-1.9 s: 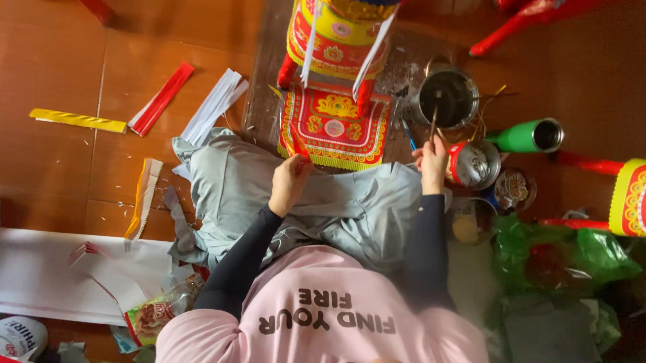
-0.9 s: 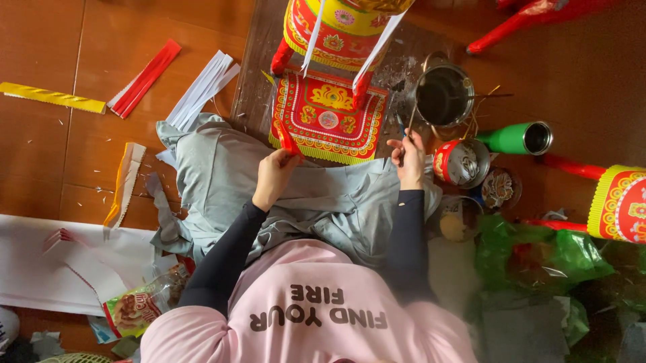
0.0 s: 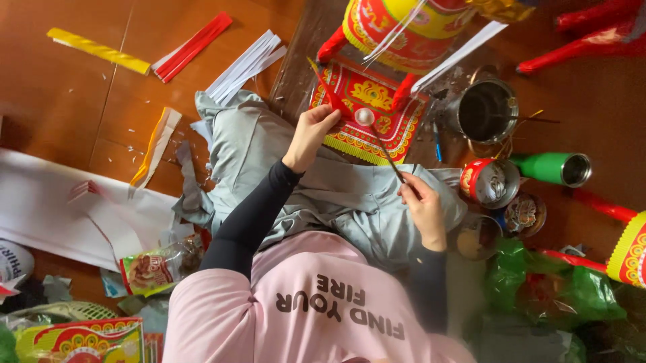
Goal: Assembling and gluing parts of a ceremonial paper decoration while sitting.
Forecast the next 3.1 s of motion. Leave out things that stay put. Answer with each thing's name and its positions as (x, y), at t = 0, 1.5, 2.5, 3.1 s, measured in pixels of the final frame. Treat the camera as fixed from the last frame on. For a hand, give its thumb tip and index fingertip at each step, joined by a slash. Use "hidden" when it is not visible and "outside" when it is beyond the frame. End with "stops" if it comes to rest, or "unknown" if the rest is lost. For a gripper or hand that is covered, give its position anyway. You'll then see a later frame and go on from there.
wooden glue stick: (388, 154) (372, 154) (447, 142) (500, 164)
small red paper piece: (334, 100) (328, 104) (330, 104) (375, 132)
left hand: (337, 113)/(345, 112) (329, 124)/(332, 123) (334, 126)/(333, 124) (370, 156)/(371, 154)
right hand: (404, 186)/(400, 176) (402, 178)/(400, 169) (445, 175)/(446, 167) (379, 160)/(377, 148)

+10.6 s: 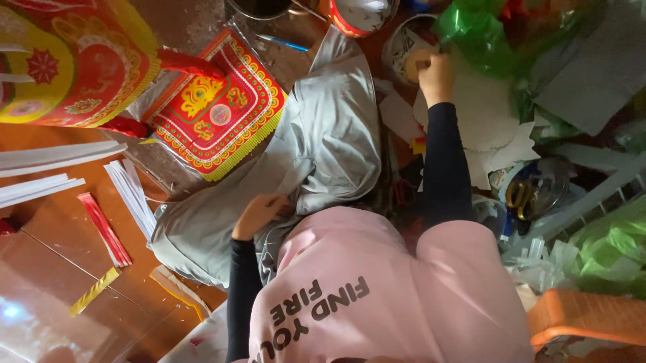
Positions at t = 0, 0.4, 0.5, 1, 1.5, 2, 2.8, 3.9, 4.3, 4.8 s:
wooden glue stick: (309, 10) (309, 10) (309, 10) (309, 10) outside (268, 28) (242, 89) (212, 175) (218, 154) (220, 165)
round scalloped paper rosette: (417, 65) (417, 66) (419, 66) (264, 111) (229, 168) (231, 161) (208, 175) (188, 158) (194, 157) (199, 151)
left hand: (282, 199)/(286, 203) (253, 180)/(255, 175) (252, 180)/(255, 174) (271, 134)/(268, 116) (226, 175)/(227, 167) (229, 170)/(226, 159) (206, 182)/(200, 170) (185, 171)/(195, 164) (191, 168)/(194, 155) (198, 165)/(195, 151)
right hand: (419, 63)/(424, 65) (429, 56)/(427, 66) (431, 56)/(429, 61) (279, 131)/(263, 115) (296, 3)/outside (289, 51)/(282, 39) (289, 99)/(285, 97) (259, 161)/(249, 157) (264, 146)/(250, 140) (269, 152)/(254, 148)

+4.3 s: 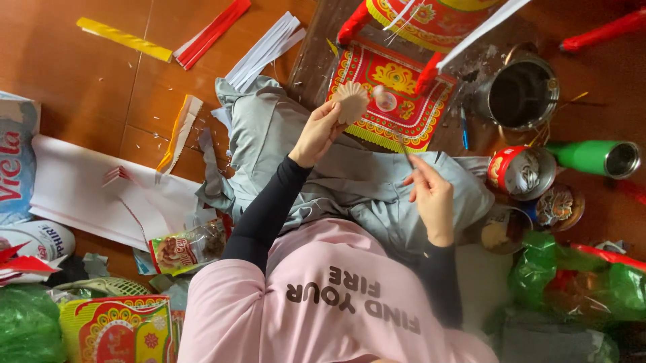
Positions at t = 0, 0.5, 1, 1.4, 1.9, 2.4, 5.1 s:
decorated red and yellow paper horse: (434, 20) (434, 20) (434, 20) (434, 20) (434, 20) (434, 20) outside
wooden glue stick: (400, 141) (389, 146) (370, 145) (495, 126) (494, 156) (494, 156) hidden
round scalloped paper rosette: (350, 102) (359, 105) (352, 108) (348, 120) (360, 136) (360, 148) outside
left hand: (338, 103)/(351, 101) (345, 109)/(356, 101) (342, 108)/(349, 107) (339, 116)/(349, 112) (352, 128)/(360, 129) (355, 138)/(361, 140) outside
right hand: (413, 172)/(409, 156) (407, 177)/(403, 161) (401, 176)/(396, 161) (491, 156)/(499, 142) (378, 164)/(372, 138) (382, 162)/(385, 129) unknown

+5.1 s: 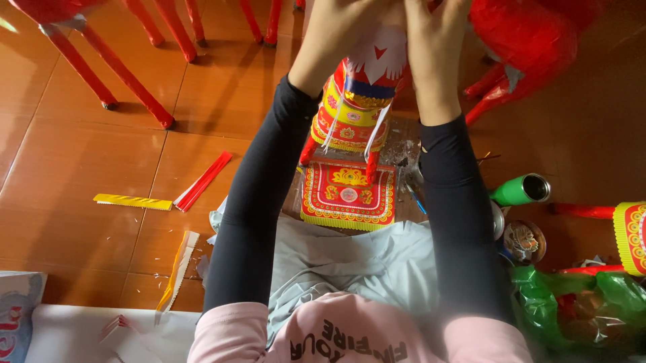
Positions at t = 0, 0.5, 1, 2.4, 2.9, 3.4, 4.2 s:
round scalloped paper rosette: (389, 14) (390, 14) (390, 12) (380, 1) (383, 8) (385, 10) hidden

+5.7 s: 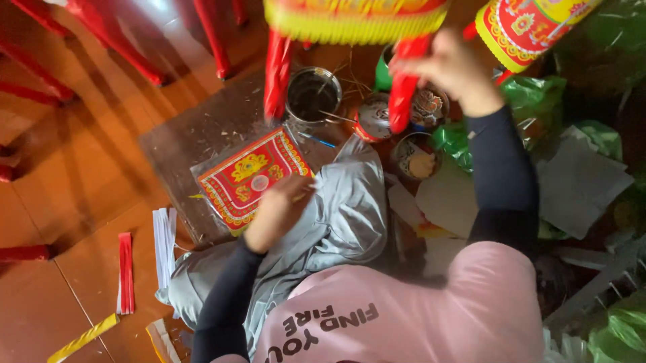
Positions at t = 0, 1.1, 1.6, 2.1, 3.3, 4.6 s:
decorated red and yellow paper horse: (355, 22) outside outside outside outside hidden
green metal tumbler: (387, 71) (387, 71) (387, 71) (387, 71) (401, 76) (451, 155)
left hand: (308, 196)/(310, 184) (370, 206)/(376, 193) (373, 209)/(380, 197) (390, 212)/(389, 206) (369, 288)/(376, 274) (375, 327)/(395, 312)
right hand: (398, 65)/(394, 58) outside (450, 20)/(472, 5) (428, 109)/(433, 98) (384, 86)/(424, 72) (447, 225)/(443, 143)

